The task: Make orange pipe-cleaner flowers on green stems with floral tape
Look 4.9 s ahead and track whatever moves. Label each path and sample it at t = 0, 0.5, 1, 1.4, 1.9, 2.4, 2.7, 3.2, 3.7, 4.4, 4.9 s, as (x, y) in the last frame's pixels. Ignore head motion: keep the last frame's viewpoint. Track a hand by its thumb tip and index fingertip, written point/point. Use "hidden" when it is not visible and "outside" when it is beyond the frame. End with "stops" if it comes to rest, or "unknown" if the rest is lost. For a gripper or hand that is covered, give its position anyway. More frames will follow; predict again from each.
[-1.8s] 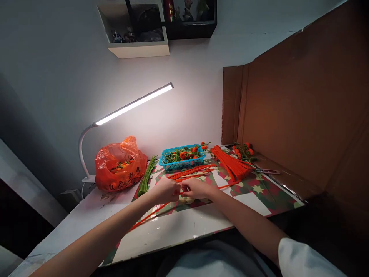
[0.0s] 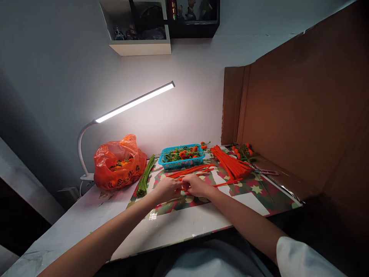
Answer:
long orange pipe cleaner: (181, 185) (180, 187) (180, 181) (182, 179) stops
left hand: (177, 192)/(179, 193) (176, 190)/(175, 193) (176, 185)/(176, 187) (179, 183)/(179, 185) (183, 179)/(180, 185) (181, 178)/(179, 185) (183, 178)/(180, 185) (182, 177)/(177, 182) (182, 176)/(179, 184) (179, 180)/(179, 183) (178, 180)/(178, 183)
right hand: (189, 189)/(186, 190) (187, 188)/(185, 192) (185, 183)/(182, 181) (186, 181)/(184, 184) (187, 175)/(185, 179) (186, 176)/(184, 179) (187, 176)/(184, 180) (187, 176)/(183, 178) (185, 176)/(183, 179) (185, 177)/(182, 178) (186, 178)/(183, 181)

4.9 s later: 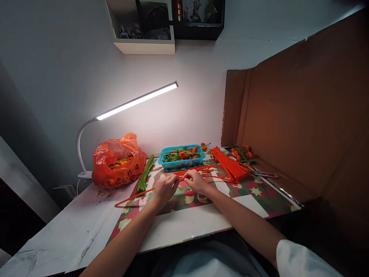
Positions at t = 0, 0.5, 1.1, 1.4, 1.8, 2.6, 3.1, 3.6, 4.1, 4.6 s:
long orange pipe cleaner: (182, 178) (182, 178) (181, 179) (181, 178) (181, 179) (184, 170) (191, 160) (199, 160) (200, 172) (215, 177)
thin wooden stick: hidden hidden hidden hidden hidden (190, 176) (190, 176) (190, 176) (187, 172) (185, 168)
left hand: (178, 180)/(178, 183) (180, 182)/(180, 187) (182, 181)/(179, 186) (182, 181)/(179, 187) (179, 183)/(178, 187) (167, 175)/(166, 180) (158, 170)/(158, 173) (161, 170)/(165, 169) (178, 176)/(181, 174) (185, 175)/(183, 177)
right hand: (185, 179)/(183, 181) (186, 179)/(183, 182) (185, 178)/(182, 182) (183, 179)/(183, 181) (183, 181)/(184, 183) (201, 162)/(199, 165) (231, 150)/(225, 144) (249, 152)/(256, 144) (181, 175)/(176, 170) (190, 167)/(187, 172)

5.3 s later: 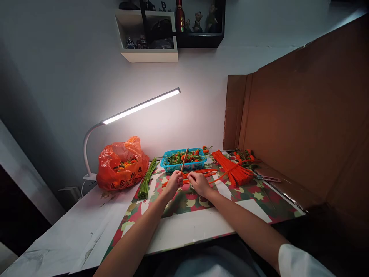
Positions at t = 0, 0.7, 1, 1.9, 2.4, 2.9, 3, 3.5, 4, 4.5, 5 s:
long orange pipe cleaner: (218, 178) (224, 173) (222, 171) (216, 168) (217, 170) (219, 171) (214, 169) (213, 166) (215, 171) (218, 176) (209, 168)
thin wooden stick: (184, 162) (194, 171) (200, 196) (191, 179) (191, 163) (201, 191) (200, 193) (190, 180) (189, 164) (196, 169) (194, 190)
left hand: (183, 174)/(180, 176) (185, 177)/(181, 180) (187, 190)/(184, 190) (189, 178)/(185, 184) (186, 171)/(182, 178) (187, 189)/(183, 194) (188, 190)/(184, 195) (186, 181)/(181, 186) (182, 172)/(181, 177) (184, 175)/(180, 180) (188, 187)/(183, 192)
right hand: (188, 176)/(187, 181) (189, 175)/(189, 177) (188, 186)/(190, 187) (188, 177)/(190, 180) (187, 173)/(189, 177) (187, 189)/(189, 189) (187, 189)/(189, 189) (187, 177)/(189, 181) (188, 172)/(188, 177) (189, 177)/(191, 180) (189, 184)/(191, 186)

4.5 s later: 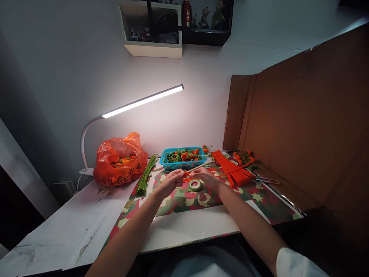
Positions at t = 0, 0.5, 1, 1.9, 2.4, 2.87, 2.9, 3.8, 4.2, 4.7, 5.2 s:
long orange pipe cleaner: (218, 176) (209, 168) (187, 174) (187, 190) (187, 187) (186, 181) (186, 181) (188, 174) (186, 190) (186, 181) (186, 174)
thin wooden stick: (197, 168) (193, 189) (195, 167) (199, 191) (196, 191) (192, 182) (192, 182) (199, 168) (198, 191) (192, 182) (195, 170)
left hand: (184, 173)/(180, 178) (187, 185)/(182, 191) (187, 173)/(184, 180) (187, 189)/(181, 197) (188, 189)/(182, 195) (186, 183)/(181, 190) (186, 183)/(181, 189) (186, 176)/(183, 183) (186, 190)/(182, 197) (186, 183)/(181, 191) (185, 174)/(182, 183)
right hand: (189, 176)/(191, 178) (189, 182)/(191, 185) (190, 171)/(190, 175) (190, 191)/(192, 189) (188, 186)/(190, 186) (187, 176)/(191, 180) (187, 176)/(191, 180) (190, 177)/(191, 179) (190, 190)/(190, 190) (187, 177)/(189, 181) (189, 171)/(191, 175)

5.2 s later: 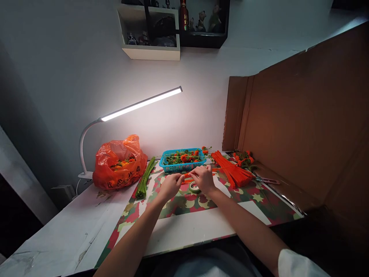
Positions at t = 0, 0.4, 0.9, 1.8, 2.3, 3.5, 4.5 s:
long orange pipe cleaner: (186, 175) (185, 173) (187, 183) (185, 184) (186, 172) (186, 184) (186, 173)
thin wooden stick: (194, 172) (192, 167) (200, 179) (192, 185) (194, 166) (193, 185) (193, 168)
left hand: (184, 176)/(182, 185) (183, 172)/(181, 182) (184, 182)/(180, 190) (185, 185)/(179, 192) (183, 173)/(182, 182) (185, 185)/(181, 192) (183, 173)/(182, 183)

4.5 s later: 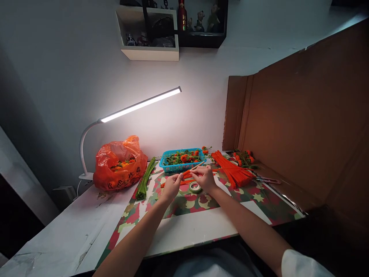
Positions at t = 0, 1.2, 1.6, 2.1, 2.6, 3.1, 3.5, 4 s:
long orange pipe cleaner: (186, 173) (186, 183) (186, 175) (185, 172) (187, 190) (186, 176) (185, 170) (186, 187)
thin wooden stick: (194, 168) (193, 183) (194, 171) (193, 167) (196, 190) (193, 174) (192, 165) (196, 186)
left hand: (183, 173)/(183, 183) (184, 184)/(180, 192) (183, 174)/(180, 184) (181, 172)/(180, 180) (184, 190)/(180, 198) (183, 177)/(180, 186) (182, 171)/(183, 179) (183, 187)/(180, 196)
right hand: (192, 172)/(189, 174) (189, 179)/(193, 182) (192, 171)/(193, 175) (190, 173)/(189, 174) (192, 189)/(193, 188) (191, 172)/(192, 176) (191, 170)/(190, 174) (193, 185)/(195, 185)

